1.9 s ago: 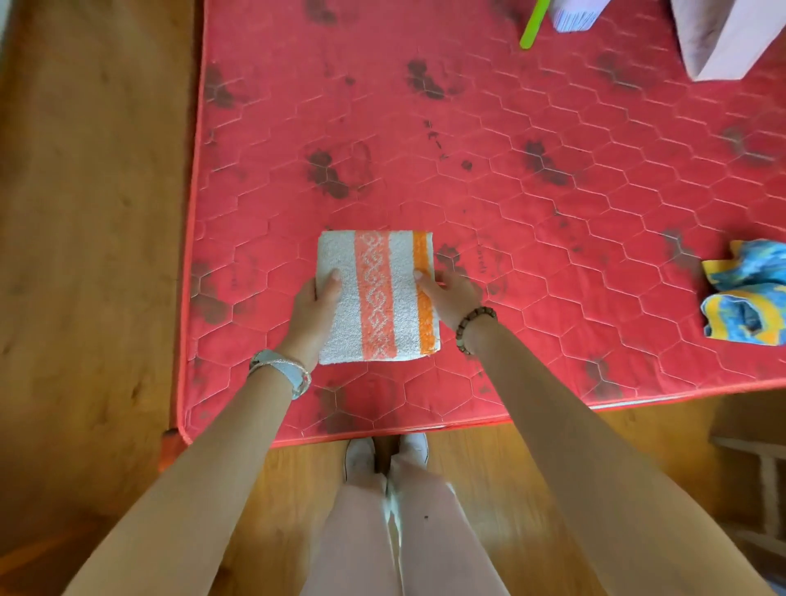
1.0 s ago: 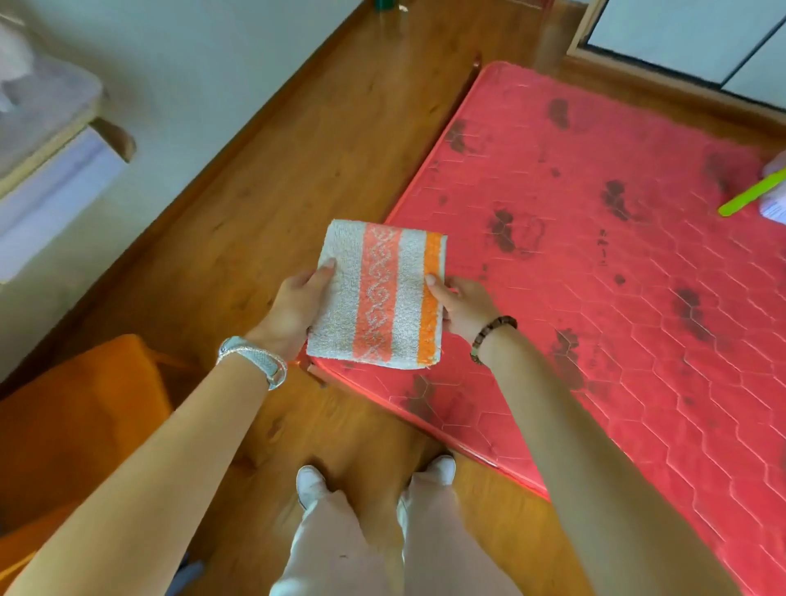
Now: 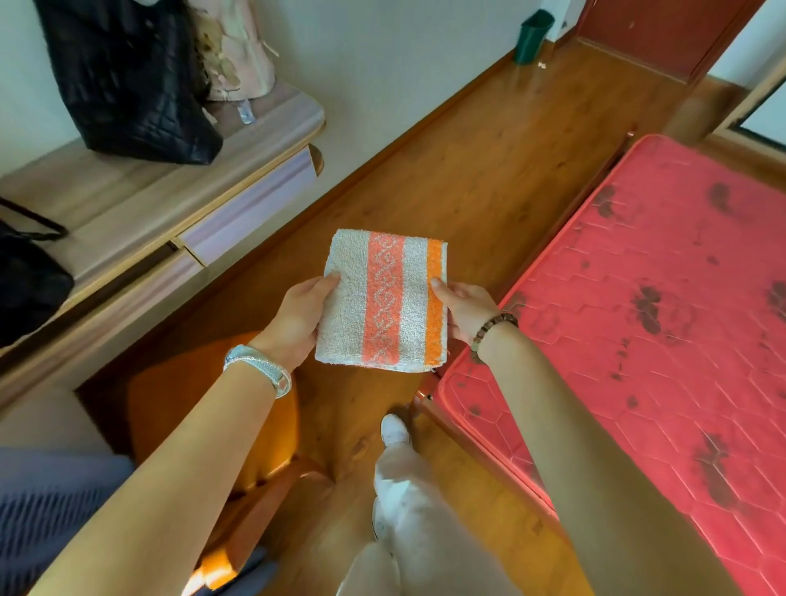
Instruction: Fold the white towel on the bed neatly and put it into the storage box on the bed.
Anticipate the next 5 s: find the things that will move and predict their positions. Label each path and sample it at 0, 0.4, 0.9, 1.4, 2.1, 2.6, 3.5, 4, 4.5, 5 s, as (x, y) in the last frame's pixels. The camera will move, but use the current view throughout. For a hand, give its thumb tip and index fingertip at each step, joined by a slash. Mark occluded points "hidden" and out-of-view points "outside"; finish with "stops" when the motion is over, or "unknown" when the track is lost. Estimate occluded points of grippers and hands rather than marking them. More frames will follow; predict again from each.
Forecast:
white towel with orange stripes: (384, 301) (395, 226) (413, 143) (430, 69) (506, 34) outside outside outside outside outside
left hand: (338, 274)/(349, 282) (360, 196)/(367, 207) (387, 109)/(391, 119) (412, 32)/(416, 47) outside/(499, 13) outside outside outside outside outside
right hand: (428, 277)/(425, 295) (439, 216)/(432, 228) (456, 137)/(452, 152) (467, 65)/(463, 84) (539, 33)/(533, 53) outside/(577, 12) outside outside outside outside

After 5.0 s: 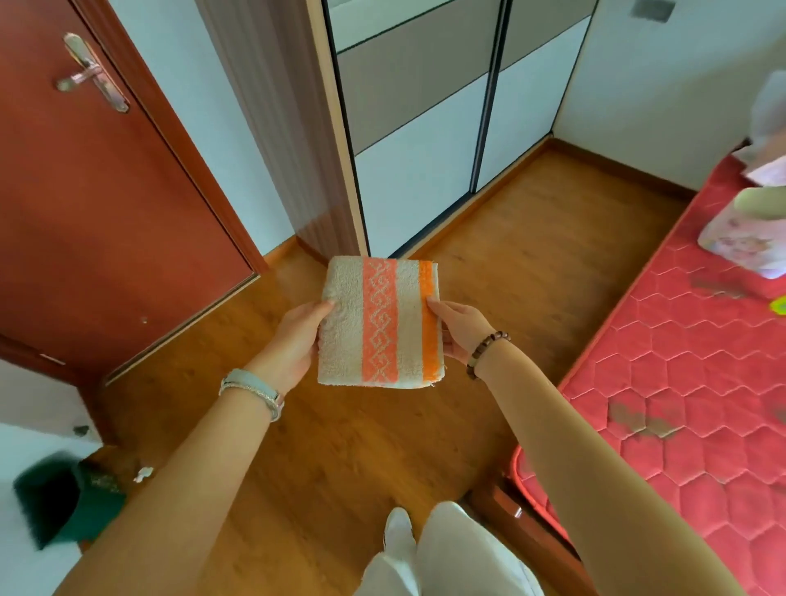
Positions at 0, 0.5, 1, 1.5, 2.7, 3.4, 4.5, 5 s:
white towel with orange stripes: (381, 322) (440, 261) (514, 197) (565, 171) (699, 130) (770, 129) (754, 195) (755, 220)
left hand: (336, 300)/(348, 302) (413, 222)/(421, 229) (500, 153)/(504, 163) (558, 125)/(561, 134) (709, 81)/(707, 93) outside (775, 161)/(783, 169) (764, 188)/(772, 202)
right hand: (425, 301)/(424, 307) (484, 244)/(479, 254) (558, 180)/(551, 187) (607, 156)/(597, 170) (742, 119)/(729, 133) outside (775, 188)/(781, 188) (785, 205)/(785, 217)

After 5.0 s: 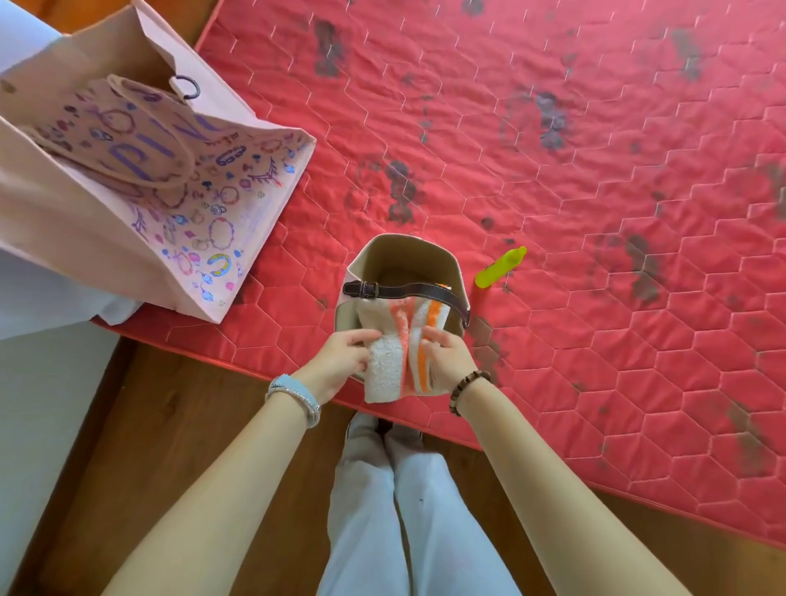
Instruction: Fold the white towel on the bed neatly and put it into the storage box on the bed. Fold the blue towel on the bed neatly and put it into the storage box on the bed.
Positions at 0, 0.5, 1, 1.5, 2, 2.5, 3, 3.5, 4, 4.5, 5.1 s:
white towel with orange stripes: (399, 347) (391, 320) (393, 326) (396, 326) (394, 331) (394, 331) (394, 331) (394, 331) (394, 331) hidden hidden
left hand: (360, 364)/(377, 340) (375, 316)/(381, 309) (372, 298)/(373, 304) (373, 295)/(387, 301) (335, 329)/(350, 324) (258, 286)/(308, 257) (287, 313)/(354, 268) outside/(738, 468) unknown
right hand: (427, 342)/(424, 326) (406, 328)/(408, 331) (419, 310)/(410, 322) (426, 307)/(416, 323) (465, 335)/(440, 325) (584, 358)/(529, 320) (731, 476)/(649, 394) unknown

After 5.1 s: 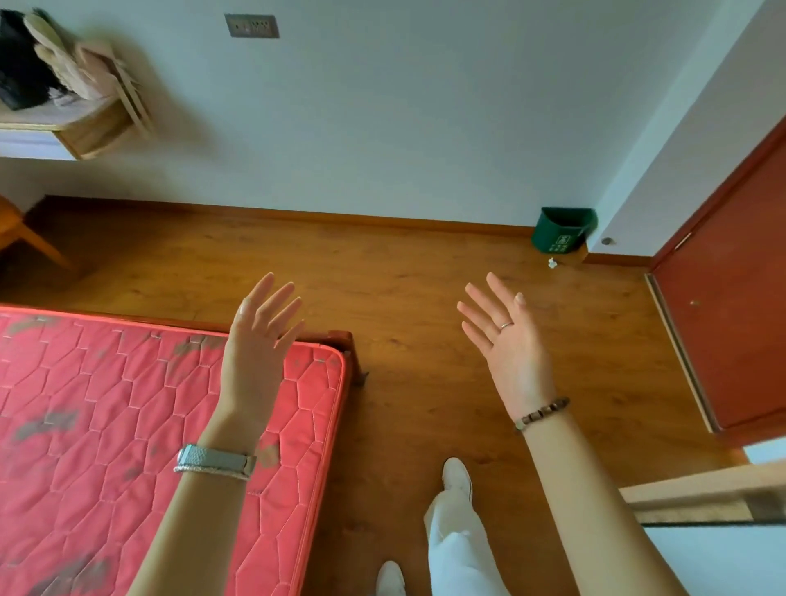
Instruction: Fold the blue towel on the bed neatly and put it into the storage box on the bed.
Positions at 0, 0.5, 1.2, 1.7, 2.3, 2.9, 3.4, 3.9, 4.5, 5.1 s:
left hand: (247, 299)/(273, 275) (336, 185)/(349, 172) (281, 120)/(291, 113) (227, 81)/(230, 81) (209, 55)/(194, 77) (99, 104)/(91, 105) (1, 100)/outside outside outside outside
right hand: (517, 293)/(485, 275) (539, 174)/(509, 170) (448, 94)/(429, 100) (368, 48)/(352, 58) (282, 35)/(268, 47) (176, 48)/(162, 57) (84, 37)/(68, 50) outside outside outside

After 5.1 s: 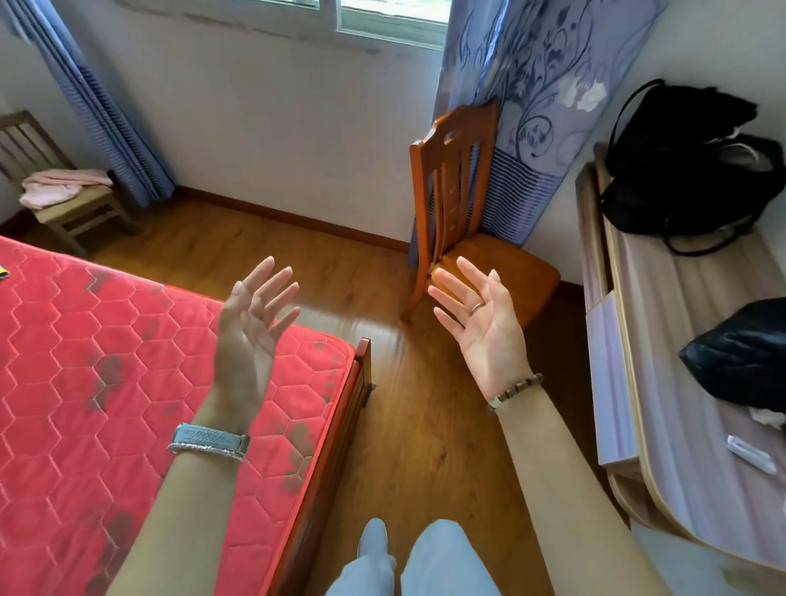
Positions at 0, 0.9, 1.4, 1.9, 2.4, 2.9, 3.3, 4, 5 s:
left hand: (241, 283)/(273, 260) (319, 164)/(328, 155) (271, 125)/(278, 120) (180, 109)/(182, 107) (97, 119)/(90, 117) (36, 105)/(26, 106) outside outside outside
right hand: (485, 270)/(457, 256) (481, 129)/(458, 130) (411, 85)/(390, 90) (307, 50)/(289, 58) (183, 51)/(167, 67) (105, 40)/(91, 57) (73, 41)/(61, 57) outside outside

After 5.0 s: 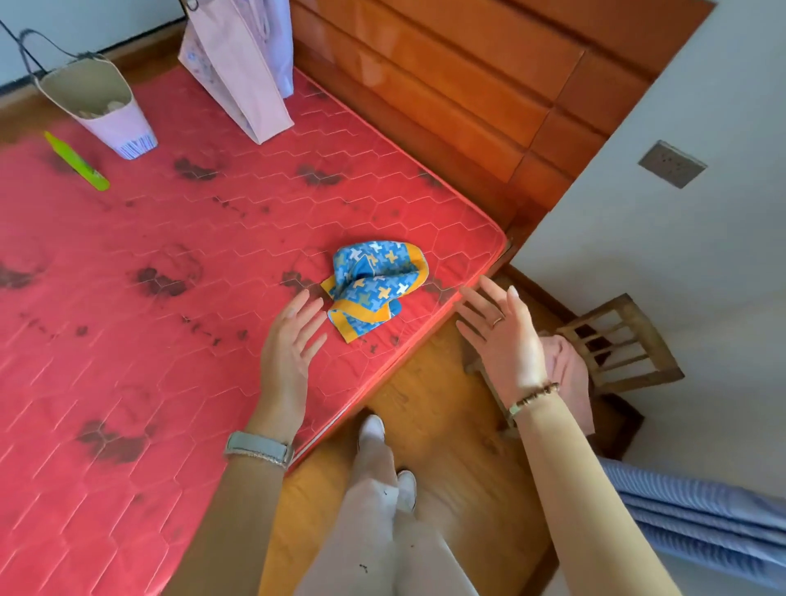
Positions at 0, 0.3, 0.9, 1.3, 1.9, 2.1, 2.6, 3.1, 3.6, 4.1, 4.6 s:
blue patterned towel with yellow border: (372, 285) (372, 285) (372, 285) (372, 285) (371, 281) (369, 282) (303, 246) (306, 307) (305, 340) (315, 348) (319, 347)
left hand: (292, 314)/(309, 291) (282, 292)/(295, 275) (299, 246)/(303, 245) (329, 282)/(333, 280) (350, 291)/(353, 298) (345, 283)/(346, 289) (274, 228)/(268, 224) (230, 326)/(232, 327) (241, 374)/(243, 387) (213, 347)/(226, 357) (232, 352)/(235, 380)
right hand: (505, 287)/(473, 276) (460, 245)/(434, 244) (428, 200)/(416, 207) (408, 226)/(406, 224) (396, 283)/(393, 275) (393, 275)/(395, 276) (343, 199)/(338, 203) (296, 297)/(296, 296) (289, 300)/(288, 301) (302, 278)/(289, 280) (308, 271)/(303, 273)

